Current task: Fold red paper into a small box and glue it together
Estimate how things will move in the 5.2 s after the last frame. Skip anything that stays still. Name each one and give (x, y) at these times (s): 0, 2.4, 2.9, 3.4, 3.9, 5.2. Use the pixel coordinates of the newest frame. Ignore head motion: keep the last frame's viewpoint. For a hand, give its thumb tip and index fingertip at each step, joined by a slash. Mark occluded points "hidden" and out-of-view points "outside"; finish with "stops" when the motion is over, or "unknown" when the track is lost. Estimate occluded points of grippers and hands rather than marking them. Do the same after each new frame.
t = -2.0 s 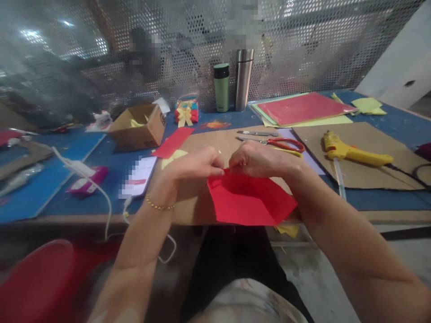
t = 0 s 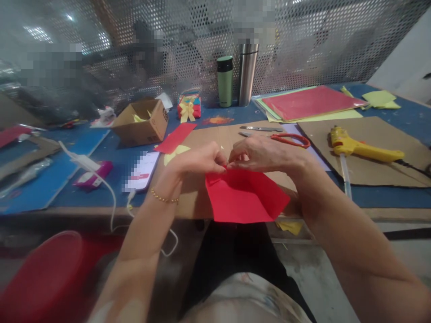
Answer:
folded red paper box: (244, 194) (248, 198) (242, 189) (240, 192) (238, 194) (233, 192)
right hand: (235, 164)/(237, 171) (228, 165)/(229, 174) (238, 164)/(250, 170) (237, 168)/(254, 170) (231, 167)/(250, 171) (226, 161)/(249, 162)

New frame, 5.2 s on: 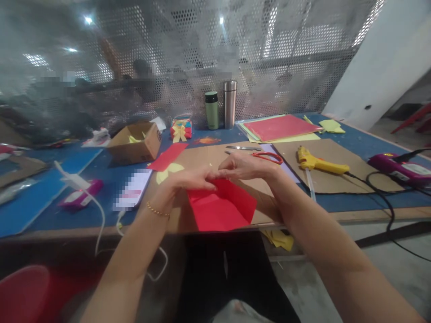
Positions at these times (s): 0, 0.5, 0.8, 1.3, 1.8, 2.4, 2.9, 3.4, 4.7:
folded red paper box: (222, 205) (224, 208) (227, 206) (230, 202) (222, 195) (237, 195) (241, 213) (241, 217) (232, 208)
left hand: (217, 192)/(204, 188) (217, 193)/(204, 191) (215, 193)/(204, 187) (218, 190)/(206, 184) (214, 187)/(201, 189) (215, 194)/(199, 190) (213, 206)/(199, 199) (215, 205)/(199, 196) (211, 199)/(203, 200)
right hand: (215, 176)/(234, 177) (219, 182)/(231, 184) (221, 180)/(230, 184) (223, 178)/(231, 183) (224, 175)/(235, 178) (224, 183)/(231, 187) (220, 190)/(231, 195) (223, 199)/(233, 200) (230, 190)/(233, 195)

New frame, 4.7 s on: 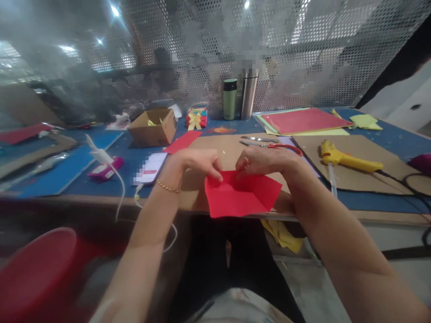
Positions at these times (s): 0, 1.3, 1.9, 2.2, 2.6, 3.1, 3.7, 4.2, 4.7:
folded red paper box: (241, 194) (239, 197) (232, 156) (230, 164) (232, 169) (234, 179) (236, 183) (231, 183) (232, 184)
left hand: (221, 182)/(213, 183) (222, 178)/(217, 171) (221, 153)/(213, 156) (223, 161)/(217, 164) (224, 164)/(212, 162) (223, 169)/(215, 167) (225, 171)/(215, 166) (224, 171)/(214, 166) (226, 171)/(217, 171)
right hand: (241, 176)/(243, 182) (239, 175)/(245, 181) (246, 115)/(246, 130) (234, 121)/(235, 142) (228, 139)/(235, 153) (236, 157)/(232, 158) (233, 162)/(231, 166) (243, 162)/(238, 168) (231, 158)/(246, 164)

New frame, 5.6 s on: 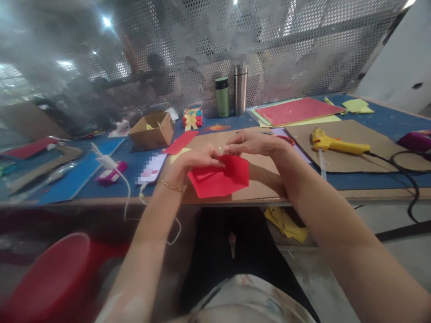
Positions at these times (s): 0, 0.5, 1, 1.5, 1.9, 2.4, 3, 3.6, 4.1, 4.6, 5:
folded red paper box: (220, 177) (220, 180) (225, 180) (224, 178) (227, 180) (229, 180) (228, 182) (227, 184) (228, 183) (231, 182) (231, 180)
left hand: (225, 169)/(212, 169) (225, 173)/(213, 170) (225, 168)/(213, 168) (215, 175)/(202, 170) (213, 175)/(203, 171) (214, 175)/(205, 172) (220, 168)/(207, 166) (220, 170)/(208, 167) (217, 168)/(208, 166) (221, 170)/(210, 168) (220, 172)/(205, 169)
right hand: (219, 153)/(231, 161) (224, 159)/(233, 163) (223, 160)/(234, 163) (231, 161)/(233, 166) (233, 163)/(235, 167) (232, 161)/(237, 165) stops

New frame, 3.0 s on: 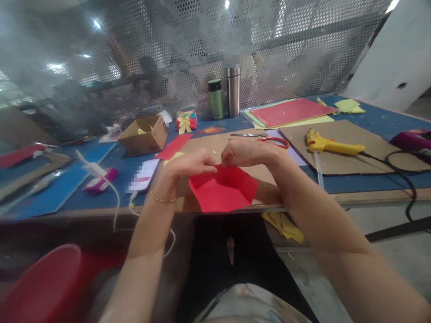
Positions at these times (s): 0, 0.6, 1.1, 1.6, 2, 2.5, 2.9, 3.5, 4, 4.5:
folded red paper box: (224, 188) (222, 190) (224, 190) (226, 188) (226, 186) (226, 182) (230, 190) (225, 191) (227, 187) (219, 141)
left hand: (214, 173)/(200, 172) (215, 176)/(202, 173) (212, 174)/(202, 173) (215, 175)/(204, 174) (214, 178)/(199, 175) (208, 178)/(199, 181) (215, 181)/(203, 182) (216, 178)/(204, 179) (213, 176)/(200, 177) (194, 133)/(200, 129)
right hand: (226, 165)/(227, 171) (226, 166)/(227, 170) (223, 166)/(223, 171) (224, 167)/(224, 174) (224, 167)/(229, 171) (226, 165)/(230, 170) (224, 169)/(227, 174) (229, 170)/(234, 174) (220, 158)/(234, 162) (232, 107)/(232, 120)

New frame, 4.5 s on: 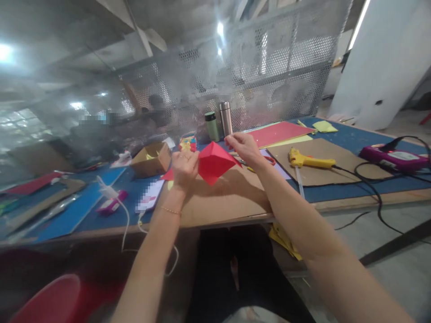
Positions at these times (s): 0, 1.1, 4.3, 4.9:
yellow hot glue gun: (308, 161) (308, 161) (221, 162) (227, 159)
left hand: (195, 157)/(200, 153) (202, 156)/(205, 161) unknown
right hand: (223, 136)/(225, 145) (219, 140)/(221, 154) (221, 163)/(232, 170) (226, 162)/(236, 173)

